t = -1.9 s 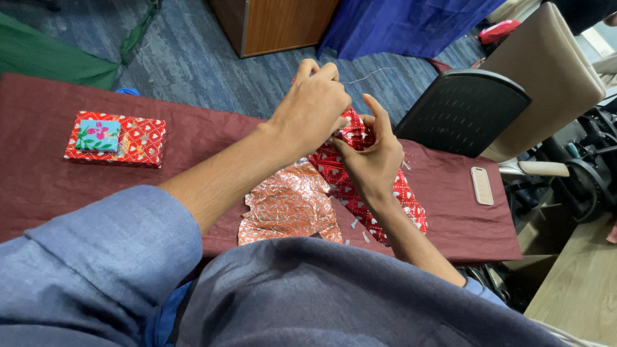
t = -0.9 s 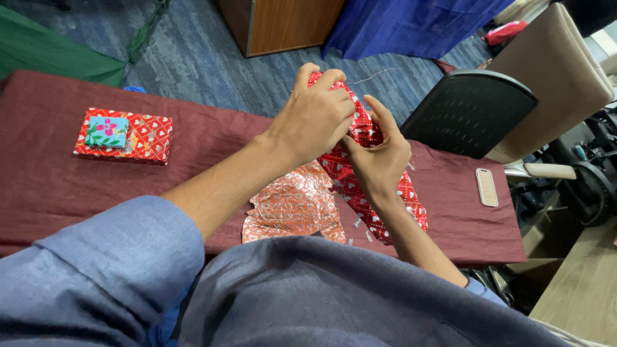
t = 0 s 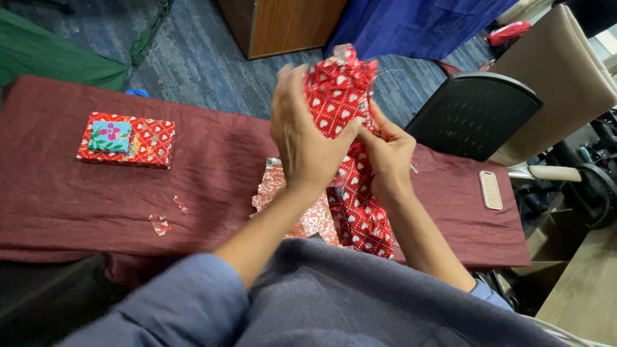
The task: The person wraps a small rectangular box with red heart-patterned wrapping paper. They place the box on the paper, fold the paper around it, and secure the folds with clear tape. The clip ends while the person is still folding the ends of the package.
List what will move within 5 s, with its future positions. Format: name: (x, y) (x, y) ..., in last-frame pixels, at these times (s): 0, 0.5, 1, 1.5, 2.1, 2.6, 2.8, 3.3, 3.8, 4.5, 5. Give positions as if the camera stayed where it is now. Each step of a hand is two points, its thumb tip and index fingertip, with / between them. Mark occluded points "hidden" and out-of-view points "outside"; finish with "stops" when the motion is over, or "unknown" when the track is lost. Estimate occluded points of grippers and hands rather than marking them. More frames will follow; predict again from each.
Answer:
left hand: (354, 120)/(310, 82) (351, 133)/(341, 130) (344, 137)/(340, 136) (345, 122)/(320, 144) (334, 119)/(325, 148) (336, 124)/(307, 130) (342, 120)/(320, 125) (323, 119)/(317, 133) (324, 120)/(300, 124) (354, 96)/(336, 119) (374, 89)/(330, 112)
right hand: (357, 126)/(368, 101) (365, 121)/(367, 102) (359, 128)/(362, 112) (356, 126)/(359, 114) (354, 121)/(359, 104) (348, 134)/(359, 113) (351, 133)/(362, 113) (349, 131)/(359, 109) (344, 131)/(360, 106) (347, 128)/(363, 103) (349, 117)/(366, 92)

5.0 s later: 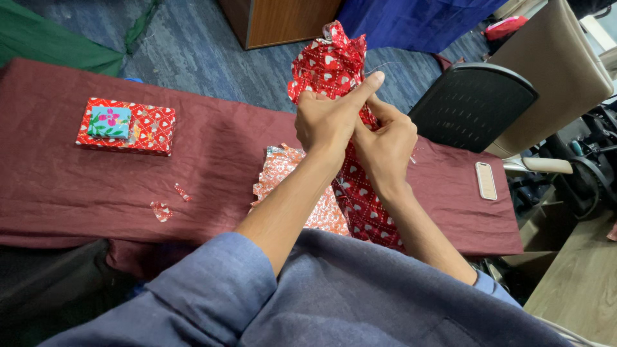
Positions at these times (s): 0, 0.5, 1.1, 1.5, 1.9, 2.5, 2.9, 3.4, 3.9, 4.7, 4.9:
package in red heart-patterned wrapping paper: (353, 140) (353, 138) (362, 127) (366, 121) (370, 123) (370, 137) (366, 143) (364, 146) (366, 164) (377, 161) (378, 158)
left hand: (379, 81)/(333, 104) (358, 70)/(335, 100) (365, 62)/(319, 76) (381, 61)/(375, 57) (389, 52)/(373, 45) (367, 64)/(361, 69) (354, 67)/(352, 77) (355, 75)/(352, 82) (350, 96)/(348, 101) (378, 100)/(305, 109) (383, 99)/(321, 103)
right hand: (353, 110)/(371, 85) (353, 107)/(373, 75) (363, 102)/(387, 65) (372, 96)/(403, 59) (377, 92)/(409, 56) (381, 93)/(396, 69) (418, 94)/(411, 85) (362, 108)/(376, 77) (362, 124)/(367, 100) (376, 133)/(387, 107) (377, 133)/(387, 107)

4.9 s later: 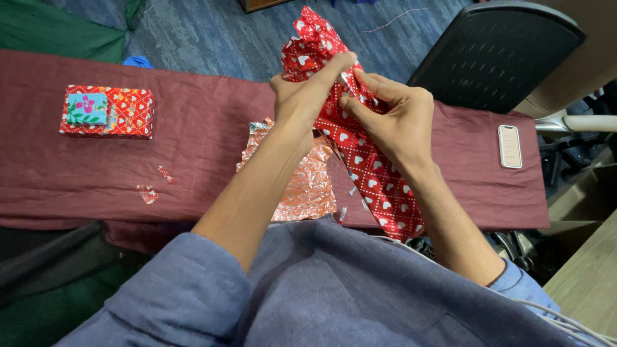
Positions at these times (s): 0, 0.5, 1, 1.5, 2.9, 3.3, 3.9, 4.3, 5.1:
package in red heart-patterned wrapping paper: (353, 128) (352, 128) (337, 142) (305, 146) (349, 144) (363, 147) (365, 147) (364, 145) (348, 138)
strip of clear tape with red flecks: hidden hidden hidden hidden (399, 123) (363, 119) (366, 106) (369, 100) (354, 113)
left hand: (349, 62)/(296, 73) (344, 72)/(335, 72) (321, 93)/(274, 99) (272, 105)/(235, 112) (334, 96)/(280, 88) (357, 100)/(284, 85) (361, 98)/(278, 87) (367, 101)/(282, 84) (352, 99)/(281, 78)
right hand: (346, 101)/(358, 71) (344, 105)/(355, 73) (347, 119)/(355, 90) (407, 156)/(405, 158) (422, 104)/(424, 110) (384, 102)/(382, 102) (368, 94)/(368, 90) (376, 93)/(372, 87) (359, 100)/(360, 94)

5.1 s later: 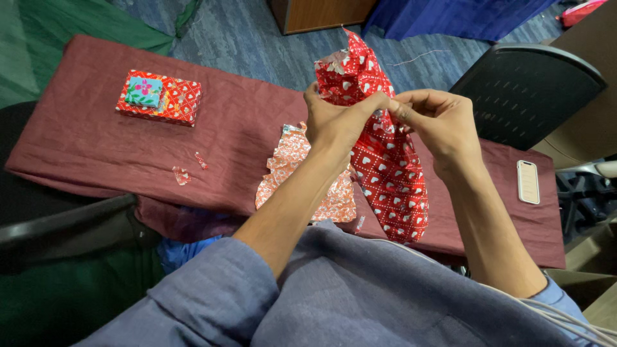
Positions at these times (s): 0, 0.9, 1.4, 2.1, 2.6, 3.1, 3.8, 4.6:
package in red heart-patterned wrapping paper: (379, 141) (362, 162) (379, 160) (369, 156) (360, 159) (389, 142) (405, 131) (403, 130)
strip of clear tape with red flecks: (387, 119) (354, 114) hidden hidden hidden hidden hidden hidden
left hand: (387, 103)/(324, 84) (355, 100)/(324, 115) (343, 109)/(329, 125) (356, 106)/(311, 129) (352, 102)/(295, 128) (395, 133)/(377, 116) (406, 125)/(382, 122) (385, 110)/(368, 118)
right hand: (393, 107)/(393, 103) (359, 121)/(360, 110) (343, 138)/(351, 115) (349, 127)/(359, 104) (343, 131)/(356, 106) (419, 95)/(402, 97) (443, 85)/(421, 89) (443, 91)/(436, 93)

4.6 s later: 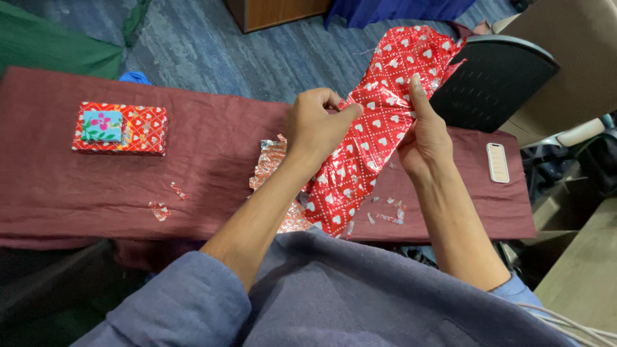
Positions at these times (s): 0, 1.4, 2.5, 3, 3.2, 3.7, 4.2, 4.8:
package in red heart-patterned wrapping paper: (378, 127) (407, 123) (407, 123) (409, 124) (414, 125) (413, 131) (405, 137) (381, 136)
left hand: (358, 109)/(341, 118) (401, 126)/(376, 125) (367, 114)/(360, 121) (379, 114)/(369, 123) (402, 116)/(369, 113) (410, 122)/(377, 120) (392, 125)/(372, 125) (377, 126)/(357, 125)
right hand: (415, 83)/(407, 85) (448, 70)/(431, 72) (453, 73)/(438, 73) (428, 81)/(419, 84) (433, 89)/(425, 89) (438, 92)/(429, 91) (436, 95)/(423, 96) (407, 108)/(386, 113)

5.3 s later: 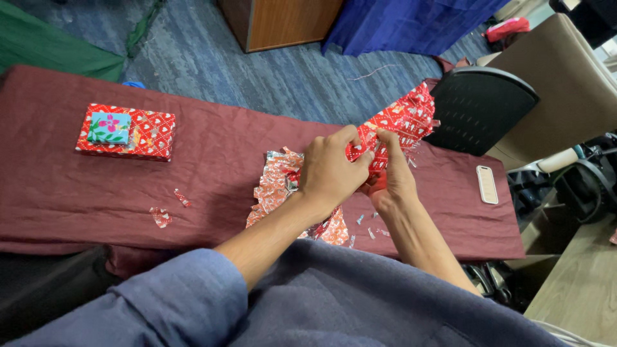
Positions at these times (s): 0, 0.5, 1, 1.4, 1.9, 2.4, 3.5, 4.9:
package in red heart-patterned wrapping paper: (371, 154) (374, 151) (379, 156) (382, 149) (376, 153) (374, 147) (368, 156) (347, 174)
left hand: (371, 152)/(357, 148) (385, 144)/(369, 137) (387, 147)/(371, 132) (382, 148)/(377, 138) (376, 137)/(370, 136) (386, 154)/(358, 132) (360, 142)/(356, 147) (355, 170)/(333, 161)
right hand: (382, 133)/(371, 138) (389, 129)/(381, 138) (389, 134)/(382, 142) (386, 134)/(378, 138) (383, 133)/(379, 138) (388, 130)/(384, 135) (378, 137)/(372, 140) (359, 155)/(353, 157)

